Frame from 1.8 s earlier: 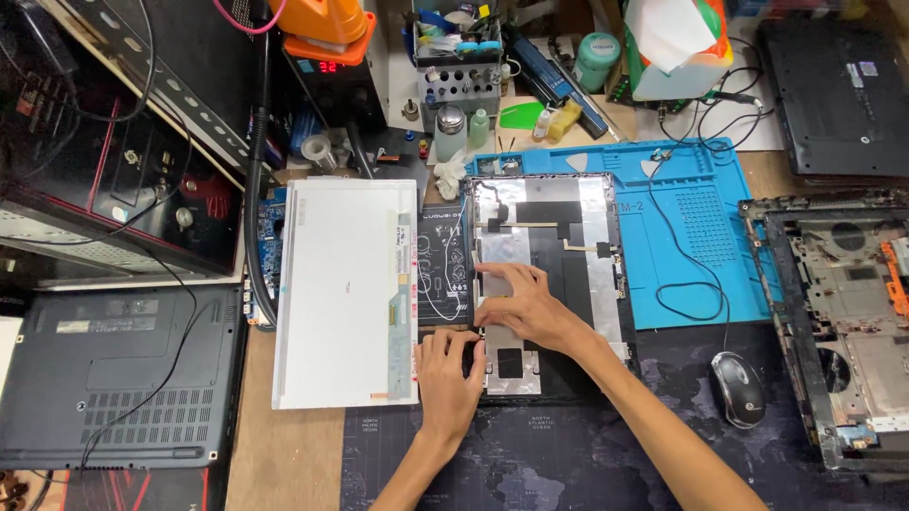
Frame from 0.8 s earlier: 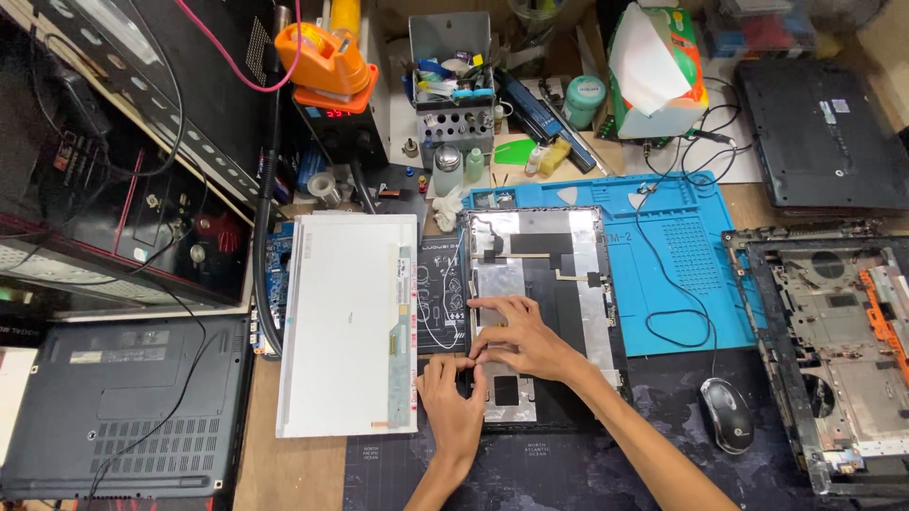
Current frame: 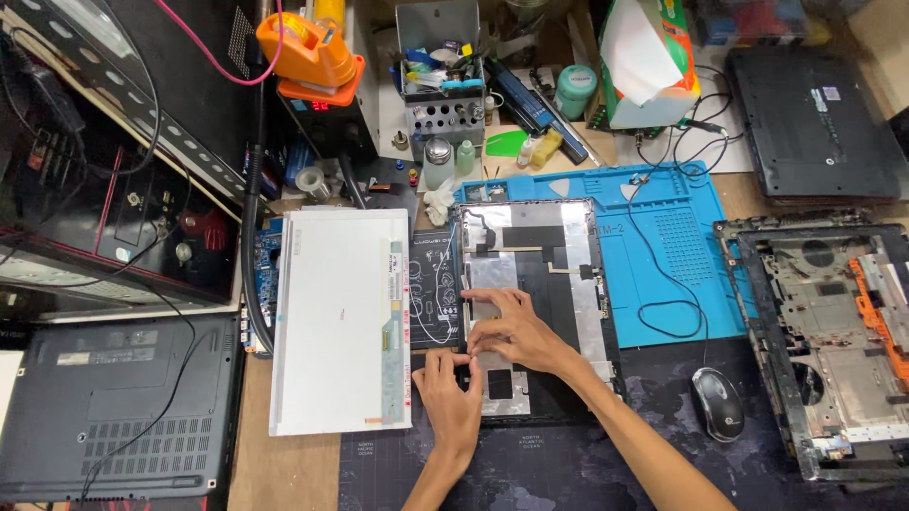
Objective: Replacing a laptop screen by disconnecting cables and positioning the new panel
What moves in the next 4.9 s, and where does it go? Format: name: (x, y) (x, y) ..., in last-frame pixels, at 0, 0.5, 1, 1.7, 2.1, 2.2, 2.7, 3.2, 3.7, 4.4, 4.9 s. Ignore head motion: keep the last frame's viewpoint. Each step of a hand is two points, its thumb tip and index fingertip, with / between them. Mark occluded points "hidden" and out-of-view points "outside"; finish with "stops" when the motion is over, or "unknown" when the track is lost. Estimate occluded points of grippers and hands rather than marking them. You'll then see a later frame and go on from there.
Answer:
laptop LCD panel: (344, 319) (344, 319) (344, 319) (344, 319) (344, 319) (344, 319) (344, 319) (344, 318) (335, 338) (414, 315) (419, 318)
display cable with yellow-taped connector: (470, 349) (473, 347) (471, 346) (490, 329) (486, 321) (485, 325) (483, 326) (487, 325) (504, 310) (511, 297) (507, 304)
left hand: (473, 361)/(470, 366) (472, 359)/(469, 361) (471, 361)/(469, 362) (472, 363)/(467, 369) (442, 353)/(438, 348) (381, 334)/(375, 328) (341, 326)/(275, 309) (321, 320)/(281, 315) (278, 336)/(266, 332) (354, 308)/(346, 297) (364, 309)/(358, 298)
right hand: (475, 342)/(471, 354) (472, 344)/(472, 354) (470, 347)/(469, 354) (472, 339)/(470, 344) (475, 329)/(470, 328) (481, 314)/(471, 313) (483, 323)/(479, 307) (480, 341)/(488, 325) (514, 293)/(504, 309) (514, 306)/(517, 304) (503, 312)/(499, 295)

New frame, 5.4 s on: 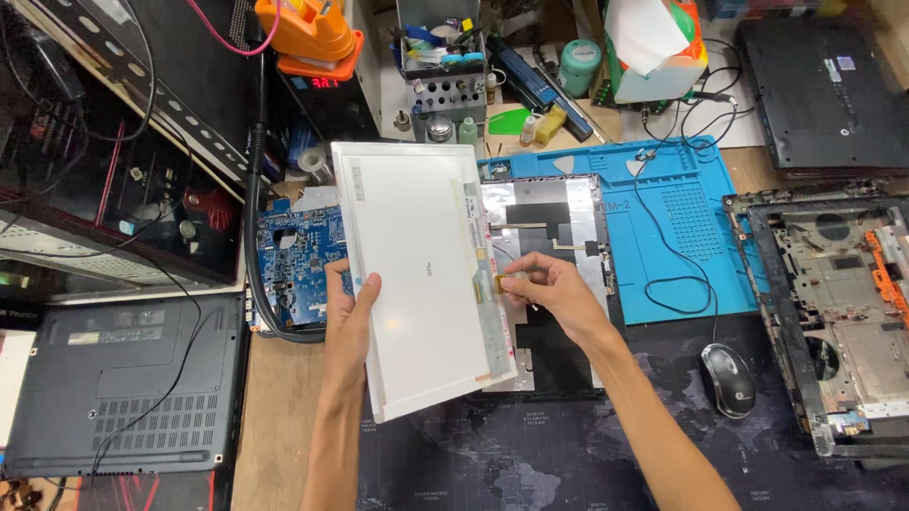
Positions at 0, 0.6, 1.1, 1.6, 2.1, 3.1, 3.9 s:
laptop LCD panel: (426, 274) (430, 270) (430, 270) (426, 269) (428, 271) (428, 285) (469, 260)
display cable with yellow-taped connector: (501, 282) (487, 288) (486, 288) (481, 287) (481, 287) (487, 293) (496, 292)
left hand: (372, 274)/(362, 261) (388, 273)/(378, 261) (386, 274)/(378, 263) (385, 271)/(385, 253) (386, 270)/(386, 252) (383, 277)/(381, 264) (463, 250)/(453, 218)
right hand: (504, 286)/(506, 273) (491, 288)/(492, 275) (490, 288)/(491, 275) (484, 288)/(481, 280) (487, 290)/(483, 283) (477, 330)/(491, 277) (532, 273)/(503, 246)

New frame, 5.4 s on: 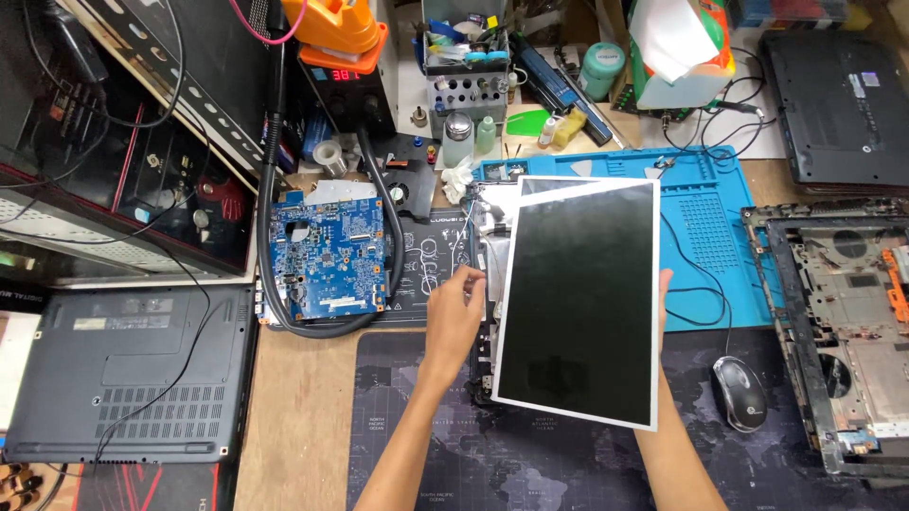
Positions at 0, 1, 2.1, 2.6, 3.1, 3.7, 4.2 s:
laptop LCD panel: (579, 298) (571, 291) (564, 287) (560, 277) (562, 282) (557, 285) (559, 289)
thin white antenna wire: (466, 270) (444, 256) (456, 276) (464, 259) stops
left hand: (485, 285)/(489, 283) (428, 223)/(446, 206) (498, 177)/(492, 175) (485, 215)/(480, 174) (487, 299)/(485, 295) (489, 306)/(483, 295) (492, 307)/(485, 294)
right hand: (624, 270)/(584, 259) (643, 271)/(603, 262) (670, 290)/(631, 280) (646, 258)/(609, 255) (625, 252)/(598, 249) (609, 290)/(619, 264) (570, 310)/(582, 270)

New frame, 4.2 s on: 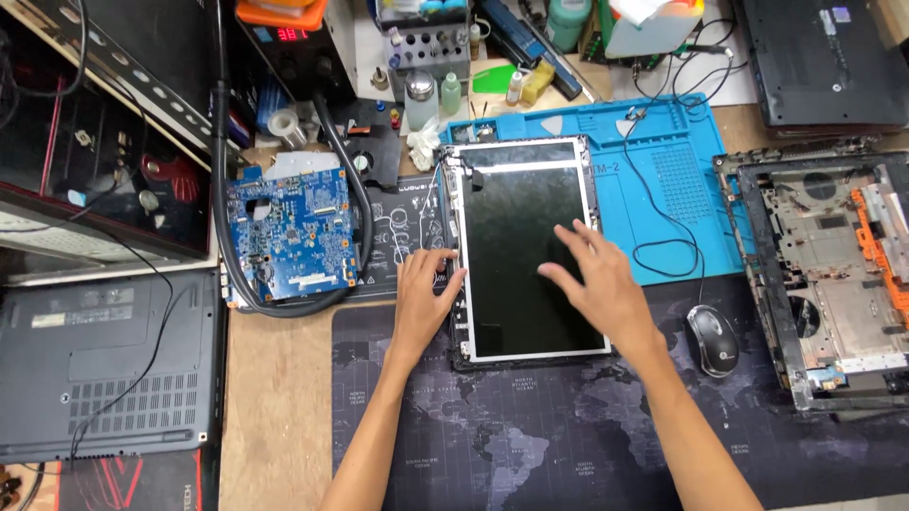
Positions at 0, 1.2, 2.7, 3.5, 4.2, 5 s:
laptop LCD panel: (531, 247) (531, 247) (527, 294) stops
black foil-lined laptop lid: (525, 251) (525, 251) (527, 297) stops
thin white antenna wire: (430, 224) (430, 224) (430, 224) (430, 224) (430, 224) (549, 202)
left hand: (466, 272)/(458, 260) (440, 279)/(427, 253) (474, 222)/(519, 207) (463, 157)/(504, 127) (476, 248)/(491, 226) (477, 257)/(485, 239)
right hand: (544, 270)/(555, 229) (588, 258)/(613, 225) (559, 393)/(541, 379) (545, 368)/(527, 381) (574, 201)/(586, 183) (580, 193)/(590, 168)

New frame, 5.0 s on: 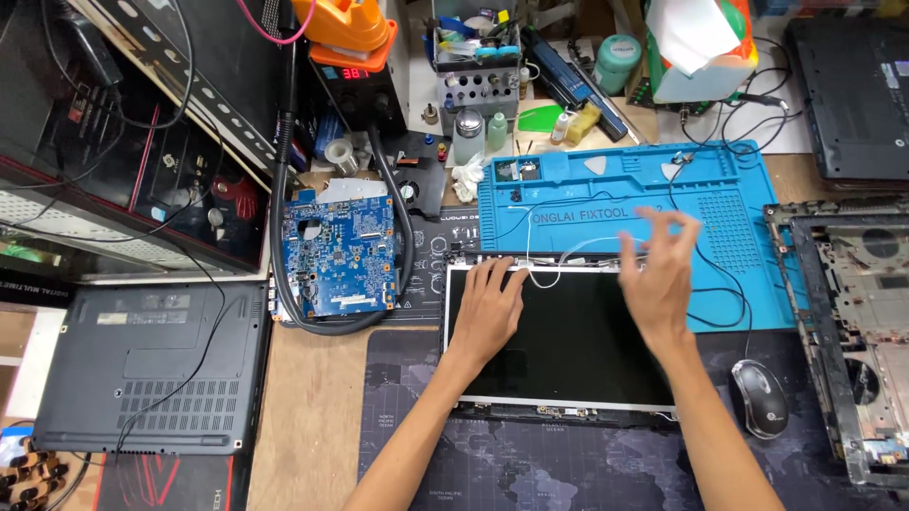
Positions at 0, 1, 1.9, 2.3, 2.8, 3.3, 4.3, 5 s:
thin white antenna wire: (592, 241) (724, 209) (615, 189) stops
left hand: (515, 289)/(524, 273) (516, 289)/(527, 261) (482, 269)/(490, 256) (493, 261)/(497, 253) (495, 262)/(499, 255) (498, 261)/(495, 260) (498, 262)/(495, 263) (494, 264)/(497, 267)
right hand: (624, 235)/(636, 211) (758, 175)/(736, 192) (521, 270)/(520, 257) (509, 264)/(510, 261) (504, 263)/(511, 265) (507, 254)/(511, 256) (507, 259)/(512, 261) (509, 261)/(515, 263)

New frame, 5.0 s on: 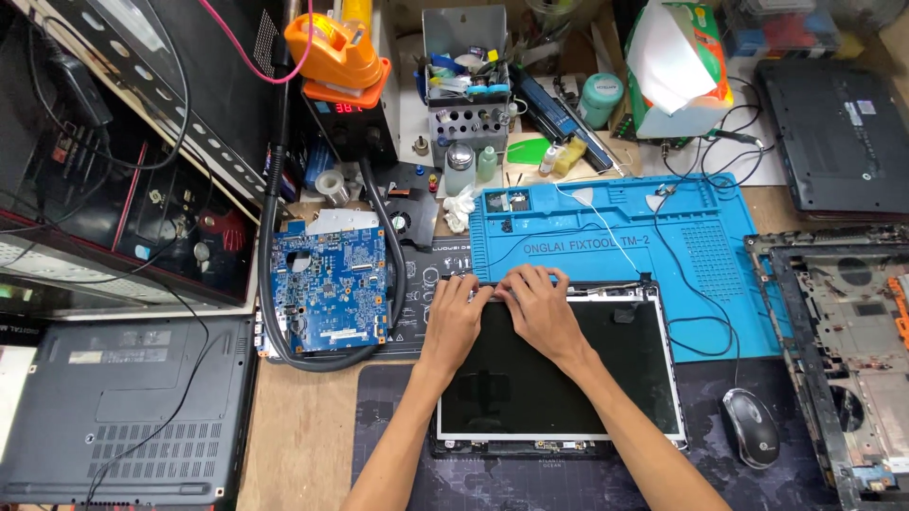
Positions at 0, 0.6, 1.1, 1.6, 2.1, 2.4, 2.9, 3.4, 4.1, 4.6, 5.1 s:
left hand: (485, 295)/(488, 299) (488, 291)/(487, 294) (487, 292)/(488, 292) (489, 293)/(492, 294) (484, 289)/(488, 286) (499, 296)/(495, 290) (536, 293)/(539, 290) (535, 306)/(542, 297) (537, 312)/(543, 292) (561, 315)/(569, 291) (572, 312)/(575, 293)
right hand: (500, 292)/(506, 294) (496, 296)/(502, 294) (497, 294)/(503, 293) (498, 294)/(500, 293) (523, 270)/(510, 265) (575, 279)/(559, 271) (567, 292)/(569, 289) (564, 292)/(565, 289) (559, 304)/(560, 297) (616, 296)/(604, 287) (619, 304)/(601, 295)

